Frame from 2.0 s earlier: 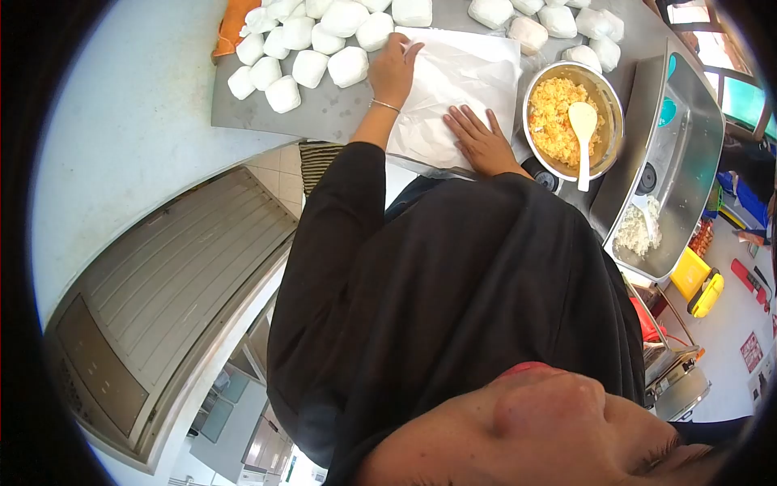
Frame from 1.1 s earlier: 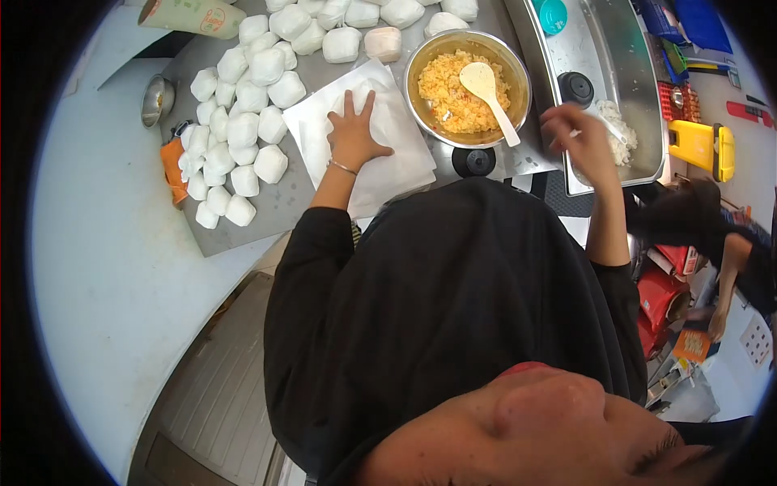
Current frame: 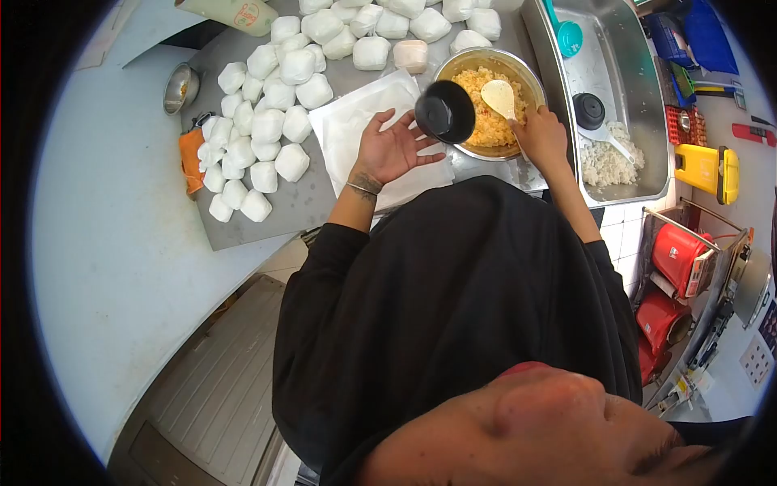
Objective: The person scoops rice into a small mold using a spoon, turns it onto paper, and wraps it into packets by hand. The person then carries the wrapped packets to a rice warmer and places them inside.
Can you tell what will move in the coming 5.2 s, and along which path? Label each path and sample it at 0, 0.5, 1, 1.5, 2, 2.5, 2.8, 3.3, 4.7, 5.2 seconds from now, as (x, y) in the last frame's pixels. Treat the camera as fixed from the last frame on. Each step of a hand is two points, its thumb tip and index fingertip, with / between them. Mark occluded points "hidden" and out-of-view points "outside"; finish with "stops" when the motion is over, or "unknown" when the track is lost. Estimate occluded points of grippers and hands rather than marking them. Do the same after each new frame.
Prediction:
small black mold cup: (446, 112) (423, 127) (442, 155) (440, 159) (434, 155) (434, 153) (434, 150) (432, 154) (450, 113) (484, 96)
cream rice paddle: (504, 106) (515, 98) (525, 117) (493, 127) (522, 121) (498, 121) (484, 132) (502, 113) (509, 102) (529, 93)
left hand: (395, 108)/(430, 111) (402, 100)/(443, 102) (432, 122)/(463, 140) (429, 120)/(464, 142) (423, 113)/(441, 125) (421, 111)/(441, 124) (420, 107)/(437, 124) (417, 110)/(441, 122) (426, 87)/(448, 90) (469, 66)/(492, 74)
right hand: (513, 125)/(528, 116) (537, 120)/(541, 112) (541, 134)/(543, 133) (516, 151)/(514, 132) (539, 120)/(541, 124) (511, 150)/(513, 137) (502, 167)/(500, 144) (531, 116)/(536, 121) (528, 117)/(531, 119) (545, 130)/(547, 119)

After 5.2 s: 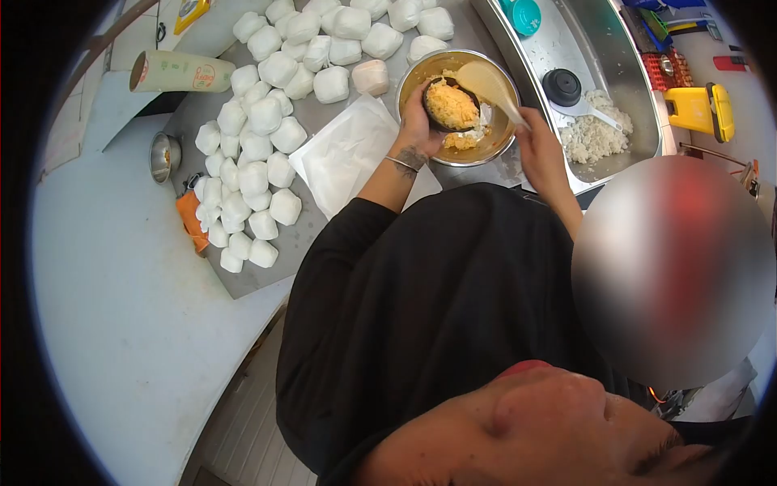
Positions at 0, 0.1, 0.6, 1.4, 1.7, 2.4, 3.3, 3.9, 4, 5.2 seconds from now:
small black mold cup: (449, 104) (448, 106) (453, 122) (398, 118) (396, 135) (401, 140) (432, 106) (450, 123) (456, 131) (435, 106)
cream rice paddle: (493, 91) (493, 88) (467, 128) (498, 105) (458, 132) (458, 133) (471, 100) (470, 123) (466, 128) (446, 115)
left hand: (425, 80)/(450, 80) (425, 82)/(448, 79) (439, 91)/(461, 95) (366, 105)/(397, 94) (365, 124)/(393, 113) (369, 130)/(395, 116) (400, 90)/(432, 82) (440, 86)/(466, 95) (446, 93)/(469, 106) (400, 88)/(429, 79)
right hand: (517, 126)/(517, 114) (515, 117)/(513, 127) (486, 133)/(505, 135) (520, 124)/(523, 119) (490, 139)/(485, 136) (470, 137)/(476, 145) (494, 137)/(493, 123) (491, 127)/(505, 120) (485, 131)/(503, 117) (478, 143)/(465, 123)

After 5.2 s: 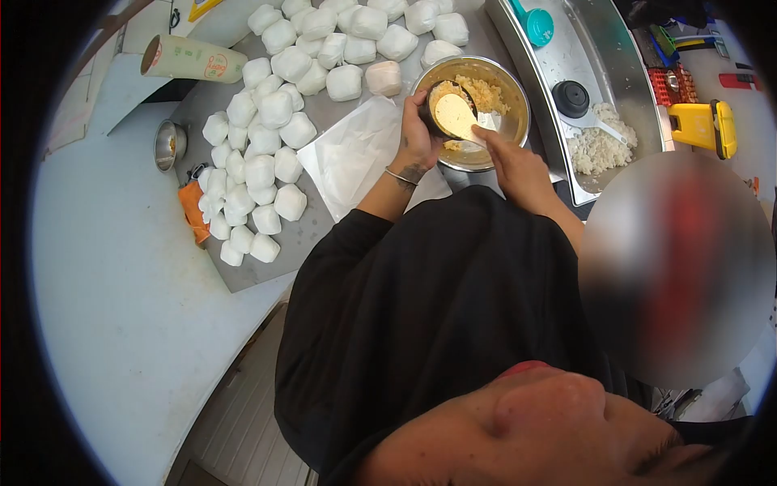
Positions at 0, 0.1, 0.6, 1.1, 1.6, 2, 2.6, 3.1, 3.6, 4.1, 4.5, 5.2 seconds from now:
small black mold cup: (449, 111) (447, 114) (449, 124) (440, 120) (448, 123) (452, 137) (445, 123) (452, 128) (449, 134) (437, 139) (395, 182) (352, 187)
cream rice paddle: (460, 120) (458, 124) (455, 129) (489, 118) (457, 129) (458, 139) (482, 122) (460, 133) (454, 133) (480, 114) (480, 120) (480, 120)
left hand: (416, 90)/(445, 83) (417, 96)/(443, 88) (416, 106)/(439, 93) (411, 103)/(444, 102) (423, 90)/(462, 110) (436, 102)/(465, 126) (419, 102)/(453, 108) (428, 105)/(452, 100) (426, 111)/(448, 109) (399, 133)/(426, 119) (358, 204)/(346, 200) (358, 223)/(325, 199)
right hand: (490, 150)/(478, 129) (485, 154)/(475, 135) (481, 158)/(469, 144) (514, 131)/(497, 127) (496, 149)/(476, 129) (488, 159)/(471, 142) (505, 146)/(495, 131) (481, 164)/(473, 147) (473, 154)/(462, 144) (487, 123)/(485, 118) (406, 157)/(386, 167) (352, 202)/(343, 172)

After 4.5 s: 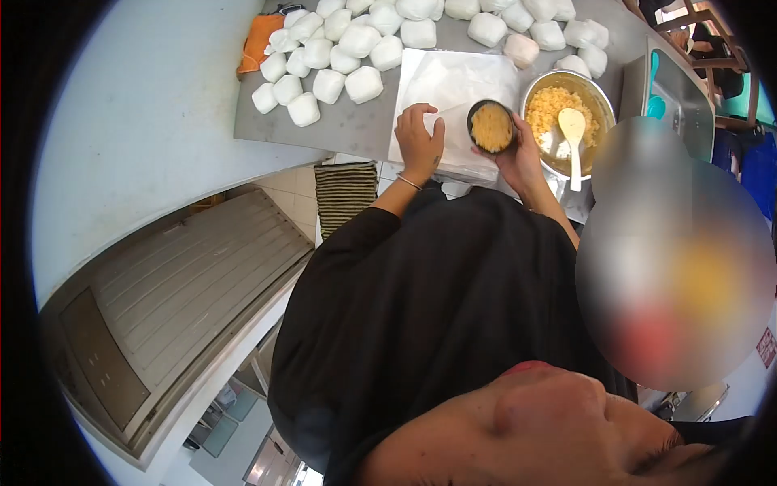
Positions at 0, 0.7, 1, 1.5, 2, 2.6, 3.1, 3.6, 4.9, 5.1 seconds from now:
small black mold cup: (492, 126) (443, 107) (498, 157) (530, 173) stops
white paper wrapper for orange rice: (453, 107) (453, 107) (453, 107) (453, 113) (453, 110) (446, 126) (454, 119) (456, 118) (442, 110) (443, 118)
left hand: (440, 123)/(433, 112) (421, 140)/(409, 100) (402, 156)/(407, 143) (406, 152)/(406, 146) (407, 135)/(410, 128) (391, 146)/(394, 138) (405, 98)/(405, 100) (411, 91)/(409, 92) (429, 130)/(441, 123) (426, 132)/(437, 127)
right hand: (518, 114)/(491, 110) (430, 119)/(446, 89) (481, 158)/(519, 151) (462, 166)/(466, 147) (448, 154)/(456, 140) (467, 176)/(466, 166) (488, 142)/(485, 156) (485, 139)/(491, 139) (455, 114)/(450, 101) (447, 131)/(439, 109)

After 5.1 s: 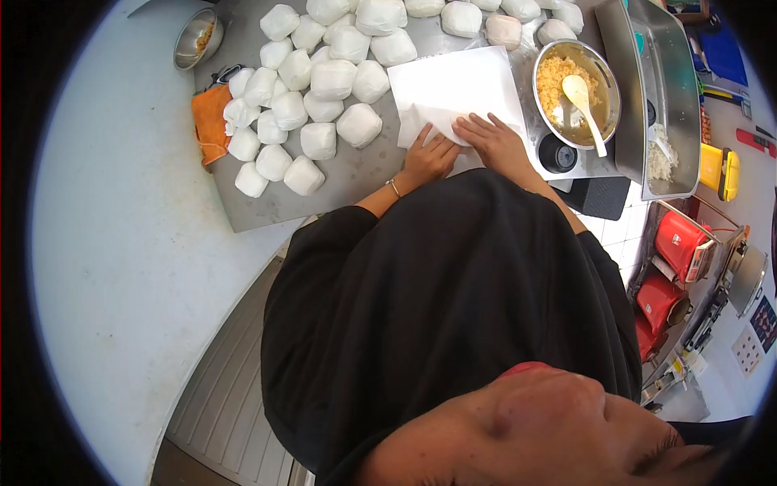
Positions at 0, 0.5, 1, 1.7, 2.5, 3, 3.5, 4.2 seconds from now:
white paper wrapper for orange rice: (452, 128) (460, 134) stops
left hand: (449, 153)/(459, 143) (448, 157)/(448, 151) (447, 170)/(448, 148) (434, 155)/(443, 136) (436, 134)/(429, 127) (439, 130)/(432, 119) (435, 134)/(436, 129) (438, 144)/(442, 142)
right hand: (473, 145)/(457, 125) (468, 165)/(460, 137) (468, 172)/(461, 141) (488, 168)/(489, 140) (492, 142)/(499, 133) (489, 136)/(497, 132) (495, 142)/(495, 138) (491, 160)/(486, 146)

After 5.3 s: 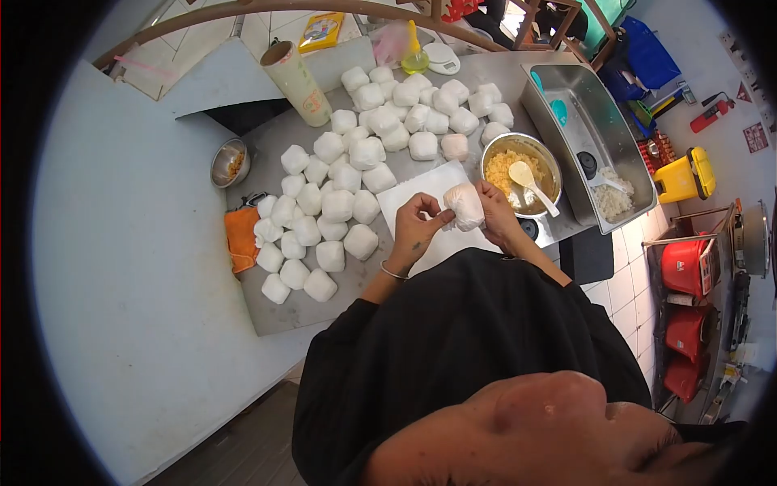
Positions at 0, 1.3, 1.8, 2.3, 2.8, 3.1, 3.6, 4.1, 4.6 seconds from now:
white paper wrapper for orange rice: (464, 205) (540, 178) (544, 181) (490, 146) (457, 137) (462, 136) (462, 135) (461, 132) (466, 127)
left hand: (448, 212)/(440, 207) (523, 158)/(543, 166) (533, 154)/(552, 174) (469, 133)/(480, 151) (441, 121)/(437, 136) (445, 124)/(442, 139) (446, 127)/(435, 125) (466, 148)/(463, 125) (511, 222)/(510, 216)
right hand: (467, 190)/(476, 199) (551, 174)/(554, 170) (546, 179)/(532, 170) (534, 169)/(541, 150) (555, 183)/(557, 175) (556, 189)/(556, 183) (563, 200)/(564, 199) (537, 239)/(530, 221) (553, 228)/(558, 222)

